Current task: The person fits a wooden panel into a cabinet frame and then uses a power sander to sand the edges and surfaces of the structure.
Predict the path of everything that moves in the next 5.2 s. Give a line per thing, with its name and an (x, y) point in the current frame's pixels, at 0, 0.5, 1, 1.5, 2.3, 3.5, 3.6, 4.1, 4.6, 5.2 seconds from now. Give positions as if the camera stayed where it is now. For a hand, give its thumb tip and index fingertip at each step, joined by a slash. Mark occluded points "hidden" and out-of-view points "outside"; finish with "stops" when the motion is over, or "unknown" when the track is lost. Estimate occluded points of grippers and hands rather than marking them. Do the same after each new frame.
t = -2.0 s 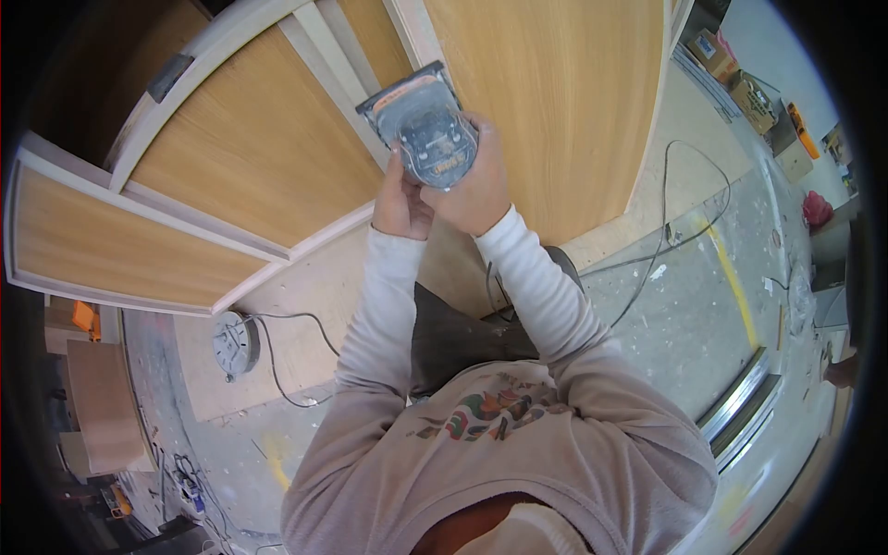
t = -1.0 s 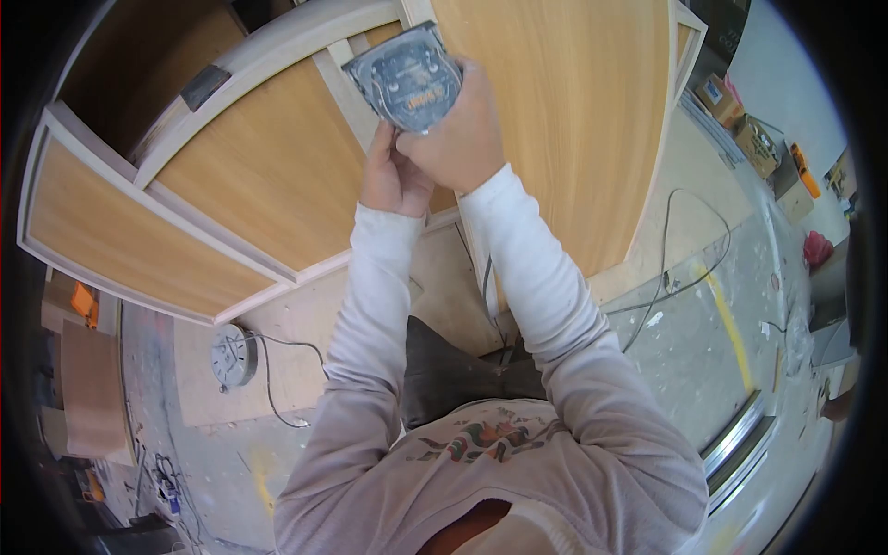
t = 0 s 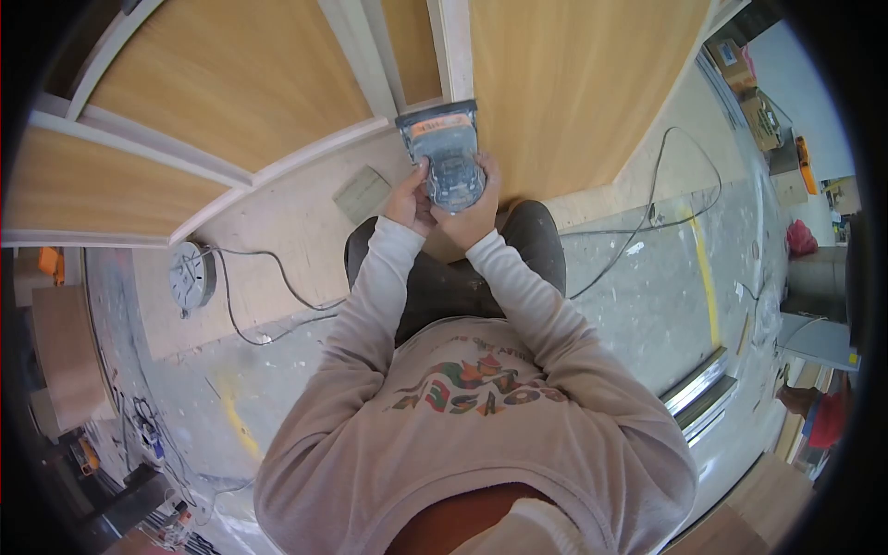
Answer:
grey and orange power sander: (445, 153) (448, 152) (449, 144) (450, 141) (446, 86) (519, 210) (557, 204) (537, 201) (542, 190) (660, 189)
grey power cord: hidden hidden hidden hidden hidden (426, 262) (461, 289) (442, 273) (417, 245) (535, 211)
left hand: (420, 155)/(442, 154) (438, 171)/(441, 191) (461, 200)/(446, 182) (468, 188)/(443, 182) (451, 133)/(428, 132) (504, 318)/(492, 266) (499, 327)/(494, 280) (415, 288)/(409, 270) (404, 265)/(398, 252) (502, 245)/(497, 235)
right hand: (439, 197)/(480, 153) (427, 191)/(481, 154) (438, 175)/(462, 153) (447, 167)/(461, 152) (446, 116)/(465, 105) (538, 229)/(533, 221) (576, 227)/(571, 216) (555, 224)/(550, 205) (549, 202)/(549, 195) (663, 197)/(668, 201)

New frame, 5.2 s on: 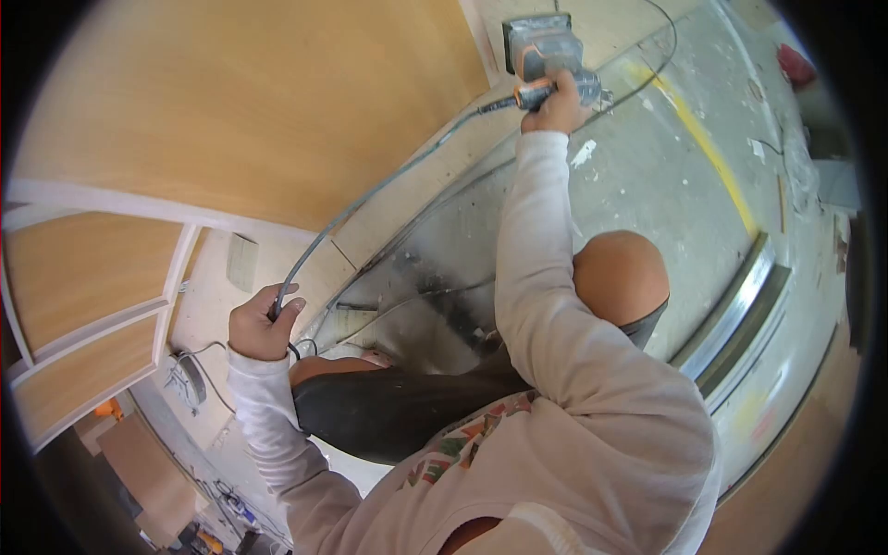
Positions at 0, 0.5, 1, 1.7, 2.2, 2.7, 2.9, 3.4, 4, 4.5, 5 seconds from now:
grey and orange power sander: (547, 58) (527, 59) (517, 53) (543, 60) (526, 63) (519, 52) (514, 34) (520, 56) (514, 24) (517, 27) outside
grey power cord: (354, 208) (418, 175) (483, 181) (482, 176) (479, 165) (488, 164) (484, 166) (478, 164) (486, 157) (494, 149) (512, 107)
left hand: (294, 298)/(288, 287) (361, 266)/(348, 245) (454, 265)/(440, 253) (440, 236)/(428, 217) (443, 229)/(438, 213) (455, 239)/(455, 210) (447, 247)/(447, 218) (436, 245)/(436, 213) (437, 238)/(439, 204) (445, 221)/(454, 179) (445, 187)/(463, 138)
right hand: (552, 68)/(575, 69) (529, 70)/(553, 71) (528, 61)/(546, 59) (555, 64)/(575, 66) (550, 67)/(545, 68) (549, 49)/(543, 50) (542, 25)/(540, 21) (545, 51)/(544, 55) (538, 24)/(548, 19) (527, 38)/(551, 26) (525, 2)/outside

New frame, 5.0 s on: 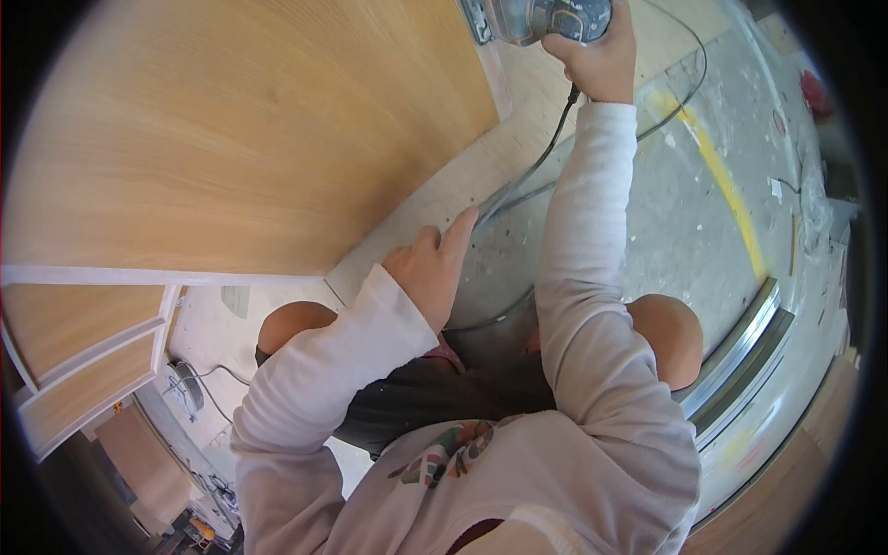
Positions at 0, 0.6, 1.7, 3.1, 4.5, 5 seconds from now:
grey and orange power sander: (534, 18) outside outside hidden hidden hidden
grey power cord: (524, 176) (536, 171) (455, 145) (277, 84) outside hidden
left hand: (439, 269)/(464, 211) (449, 276)/(478, 217) (344, 290)/(353, 225) (115, 278)/(95, 278) unknown
right hand: (552, 36)/outside (539, 14)/outside unknown

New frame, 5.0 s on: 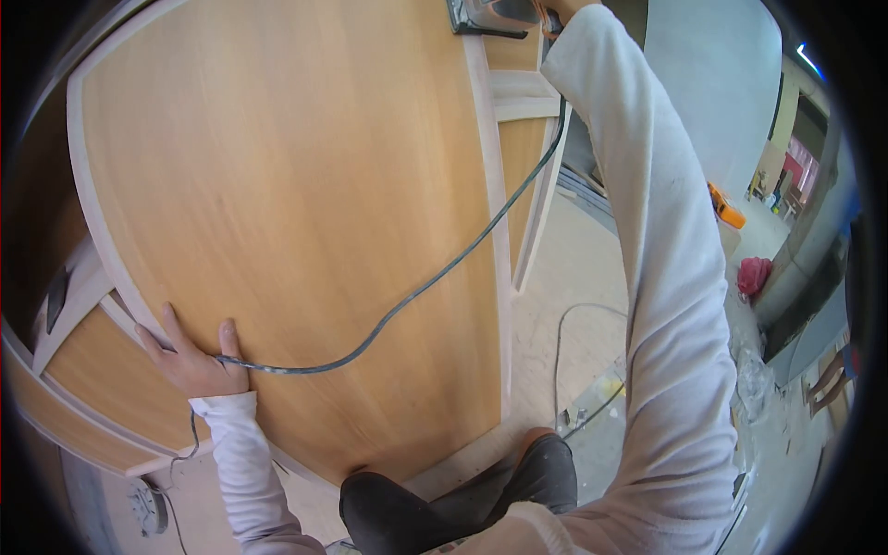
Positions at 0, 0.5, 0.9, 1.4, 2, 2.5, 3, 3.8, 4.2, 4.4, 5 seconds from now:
grey and orange power sander: (497, 15) (500, 14) (505, 1) (513, 5) (510, 25) (514, 2) (510, 15) (503, 42) (518, 94) (523, 106) (505, 57)
grey power cord: (409, 298) (395, 270) (403, 285) (398, 282) (412, 309) (403, 288) (406, 289) (410, 290) (415, 314) (417, 311) (413, 287)
right hand: outside outside outside outside (523, 3)/(537, 5) outside unknown

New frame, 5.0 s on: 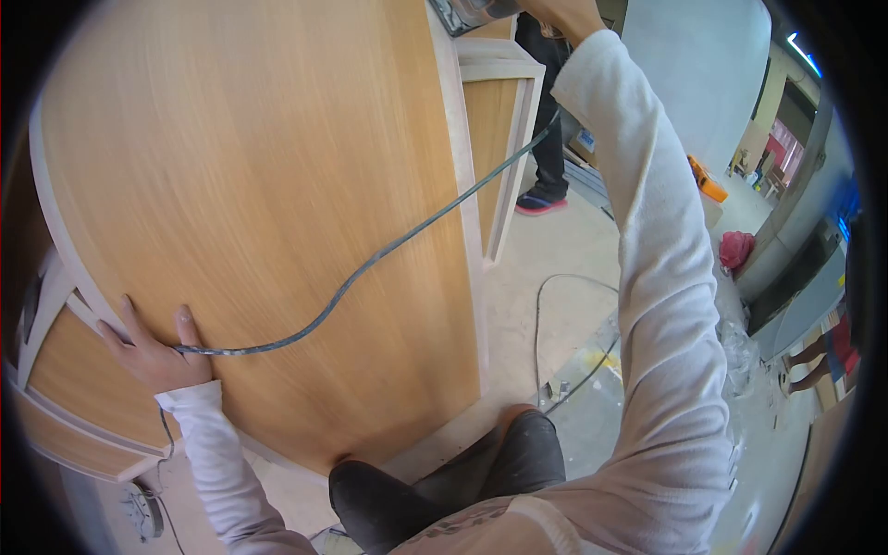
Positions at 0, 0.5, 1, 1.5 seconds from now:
grey and orange power sander: (469, 12) (469, 22) (470, 14) (472, 39)
grey power cord: (375, 259) (370, 272) (370, 269) (378, 296)
right hand: outside outside outside (500, 12)/outside

